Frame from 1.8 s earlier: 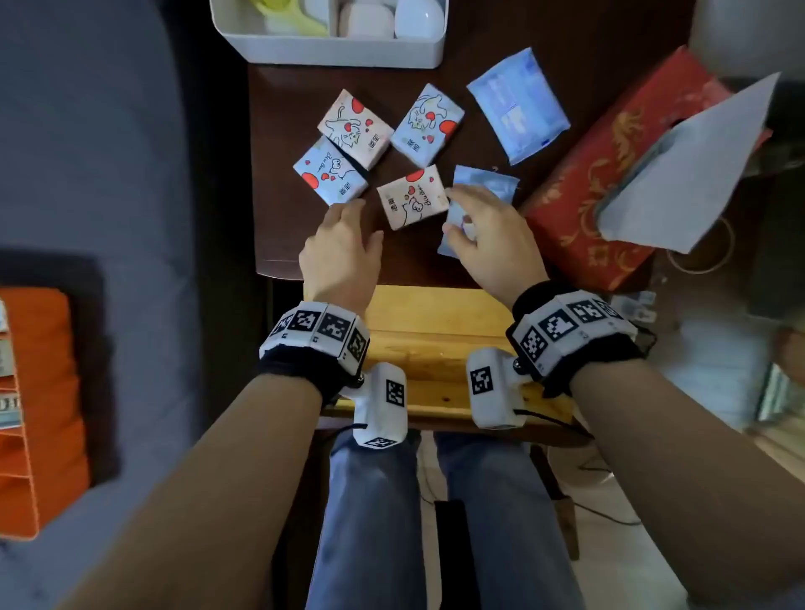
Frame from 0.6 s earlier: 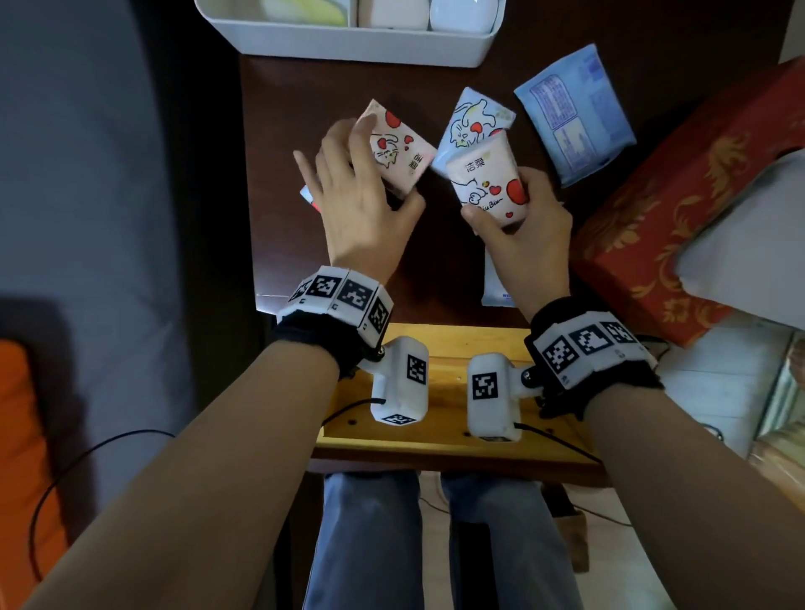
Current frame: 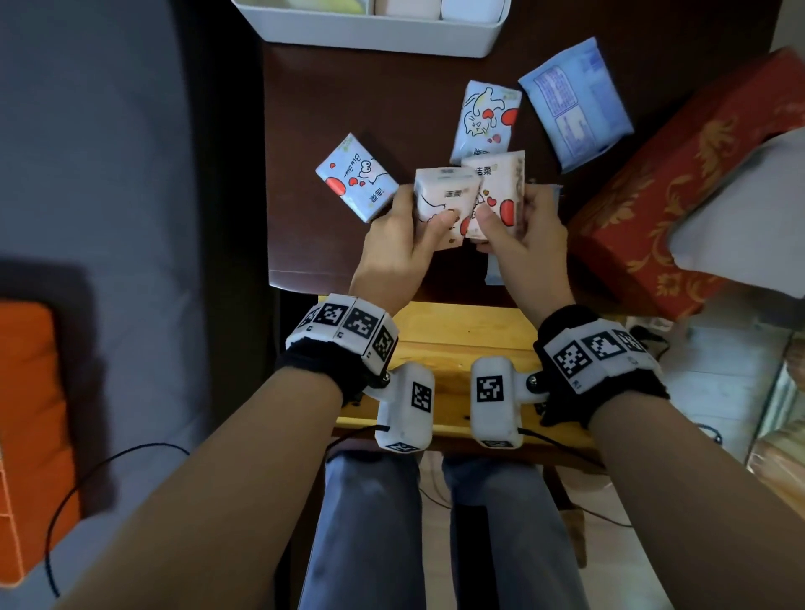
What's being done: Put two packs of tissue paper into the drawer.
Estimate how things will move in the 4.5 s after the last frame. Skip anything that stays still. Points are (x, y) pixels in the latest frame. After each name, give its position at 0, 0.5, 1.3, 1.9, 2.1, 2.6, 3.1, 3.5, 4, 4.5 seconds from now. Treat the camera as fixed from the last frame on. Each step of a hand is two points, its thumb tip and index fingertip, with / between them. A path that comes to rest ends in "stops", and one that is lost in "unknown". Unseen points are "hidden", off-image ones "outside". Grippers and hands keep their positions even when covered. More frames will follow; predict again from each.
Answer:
pink pocket tissue pack: (497, 194) (484, 254) (430, 363) (434, 362) (429, 365) (392, 366) stops
pink pocket tissue pack: (444, 205) (427, 259) (395, 353) (388, 359) (363, 365) (363, 365) (363, 365) (363, 365) (363, 365) hidden
left hand: (449, 207)/(433, 199) (422, 258)/(424, 258) (385, 364)/(375, 359) (369, 361)/(366, 346) (331, 350)/(323, 327) (324, 351)/(319, 331) (324, 352)/(319, 332) (322, 349)/(321, 333) (368, 312)/(373, 306) (400, 234)/(388, 234)
right hand: (479, 202)/(498, 192) (474, 272)/(480, 259) (421, 380)/(431, 357) (437, 368)/(442, 341) (433, 374)/(435, 350) (396, 366)/(385, 346) (386, 377)/(372, 348) (396, 363)/(383, 343) (439, 307)/(436, 311) (482, 225)/(477, 227)

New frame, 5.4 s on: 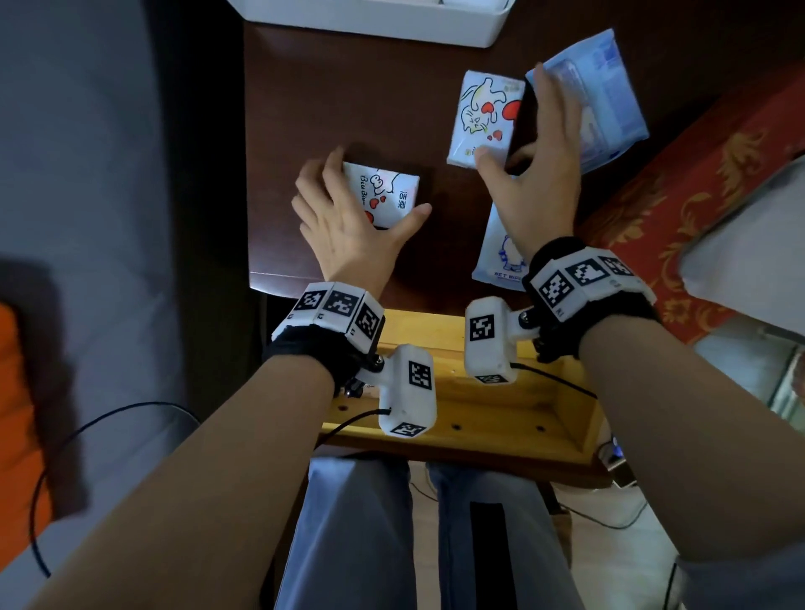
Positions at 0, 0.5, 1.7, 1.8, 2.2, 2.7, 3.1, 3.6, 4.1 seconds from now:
blue pocket tissue pack: (380, 196) (376, 207) (374, 243) (380, 249) (384, 284) (385, 356) (411, 367) (412, 373) (408, 379)
blue pocket tissue pack: (485, 119) (447, 178) (427, 238) (424, 243) (429, 284) (425, 364) (442, 371) (443, 372) (438, 388)
left hand: (433, 203)/(342, 160) (385, 238)/(356, 179) (412, 283)/(333, 197) (402, 292)/(351, 202) (386, 322)/(373, 254) (389, 392)/(378, 330) (413, 400)/(404, 346) (405, 373)/(408, 349) (367, 373)/(392, 351)
right hand: (479, 151)/(532, 80) (458, 172)/(483, 142) (438, 249)/(445, 194) (431, 272)/(441, 186) (434, 308)/(426, 254) (420, 391)/(427, 335) (438, 388)/(445, 348) (446, 385)/(448, 344) (446, 386)/(439, 369)

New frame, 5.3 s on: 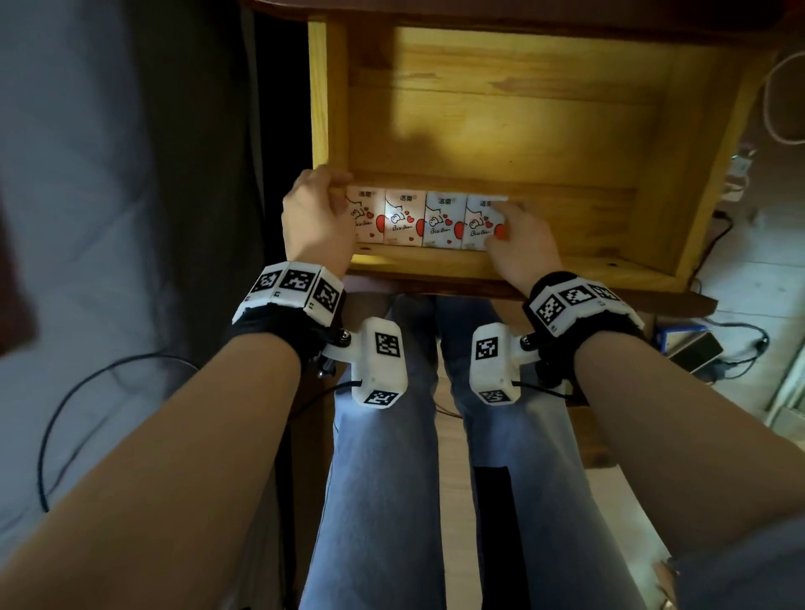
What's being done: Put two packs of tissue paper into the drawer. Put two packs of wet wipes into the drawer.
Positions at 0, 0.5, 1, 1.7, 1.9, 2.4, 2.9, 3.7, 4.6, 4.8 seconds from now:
left hand: (323, 200)/(346, 176) (371, 168)/(397, 141) outside outside outside outside outside outside outside outside
right hand: (489, 237)/(492, 201) (524, 168)/(511, 153) outside outside outside outside outside outside outside outside

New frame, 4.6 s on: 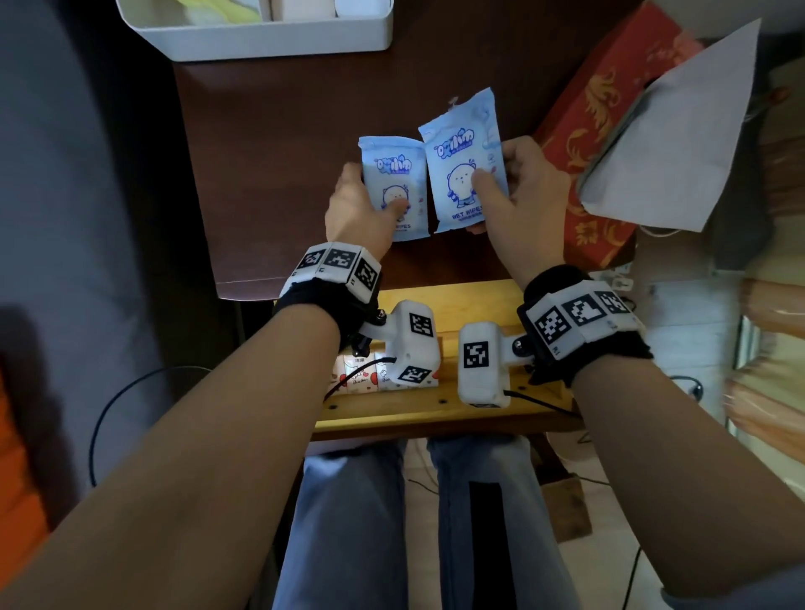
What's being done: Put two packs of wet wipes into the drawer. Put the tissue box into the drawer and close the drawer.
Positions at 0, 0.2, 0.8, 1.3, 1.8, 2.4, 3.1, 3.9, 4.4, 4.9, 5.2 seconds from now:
blue wet wipes pack: (464, 161) (459, 170) (444, 307) (410, 329) (404, 313) (401, 311) (401, 311) (400, 310) (376, 319) stops
blue wet wipes pack: (394, 187) (385, 198) (375, 305) (351, 322) (353, 313) (348, 318) (331, 322) stops
left hand: (402, 196)/(367, 176) (388, 203)/(364, 198) (370, 322)/(355, 315) (340, 340)/(333, 330) (339, 333)/(329, 315) (286, 337)/(278, 325) (284, 339)/(293, 327) (282, 342)/(280, 322) (281, 342)/(278, 322) (308, 357)/(279, 331) (366, 340)/(361, 316)
right hand: (478, 166)/(486, 164) (473, 177)/(481, 174) (458, 312)/(464, 313) (418, 335)/(419, 330) (412, 324)/(423, 312) (366, 330)/(379, 292) (350, 336)/(350, 307) (407, 332)/(414, 291) (391, 338)/(387, 293) (398, 348)/(401, 319) (448, 339)/(441, 325)

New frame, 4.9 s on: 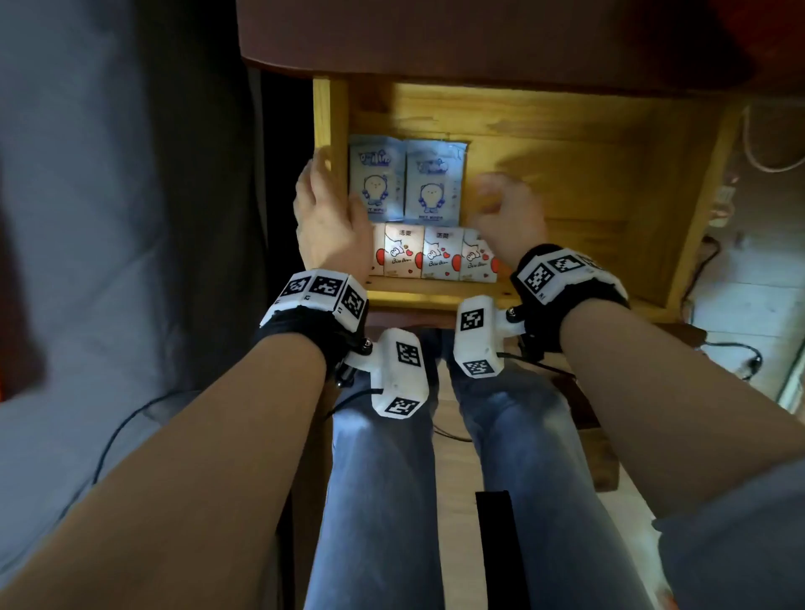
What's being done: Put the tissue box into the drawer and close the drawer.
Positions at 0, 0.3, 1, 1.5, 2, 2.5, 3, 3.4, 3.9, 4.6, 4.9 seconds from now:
red tissue box: (761, 31) (761, 31) outside outside (731, 141) (644, 227) (623, 215) (614, 187) (621, 202) (625, 205) (627, 205)
left hand: (351, 192)/(317, 149) (443, 162)/(437, 134) outside outside/(747, 102) (720, 206)/(641, 196) (643, 262)/(592, 253) (643, 229)/(591, 239) (629, 213)/(573, 209) (616, 244)/(566, 220) (604, 239)/(560, 214) (601, 236)/(556, 208)
right hand: (464, 213)/(472, 177) (549, 189)/(540, 170) outside outside outside/(788, 248) (775, 312)/(689, 293) (703, 263)/(677, 260) (717, 243)/(700, 247) (686, 271)/(679, 260) (688, 271)/(672, 270) (689, 271)/(672, 270)

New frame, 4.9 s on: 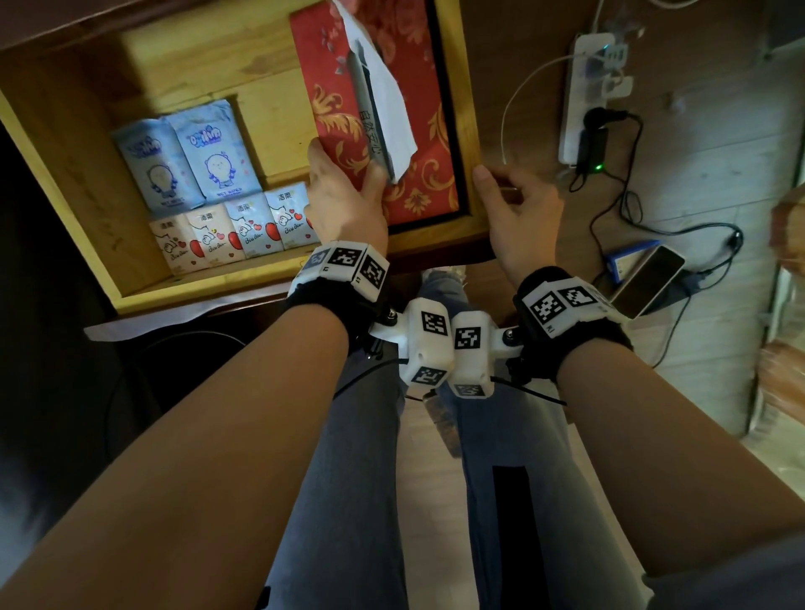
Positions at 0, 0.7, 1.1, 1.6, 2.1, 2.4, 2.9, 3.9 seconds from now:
wooden drawer: (252, 141) (252, 141) (252, 141) (252, 141) (248, 151) (227, 96) (222, 59) (225, 16)
left hand: (373, 157)/(317, 140) (395, 162)/(330, 133) (397, 167)/(323, 134) (329, 216)/(314, 211) (334, 260)/(326, 281) (302, 196)/(303, 215) (220, 127)/(230, 155) (165, 11)/(195, 61)
right hand: (482, 166)/(478, 169) (480, 170)/(476, 172) (479, 166)/(476, 173) (451, 216)/(474, 185) (392, 261)/(409, 237) (373, 191)/(397, 164) (317, 109)/(351, 149) outside/(309, 32)

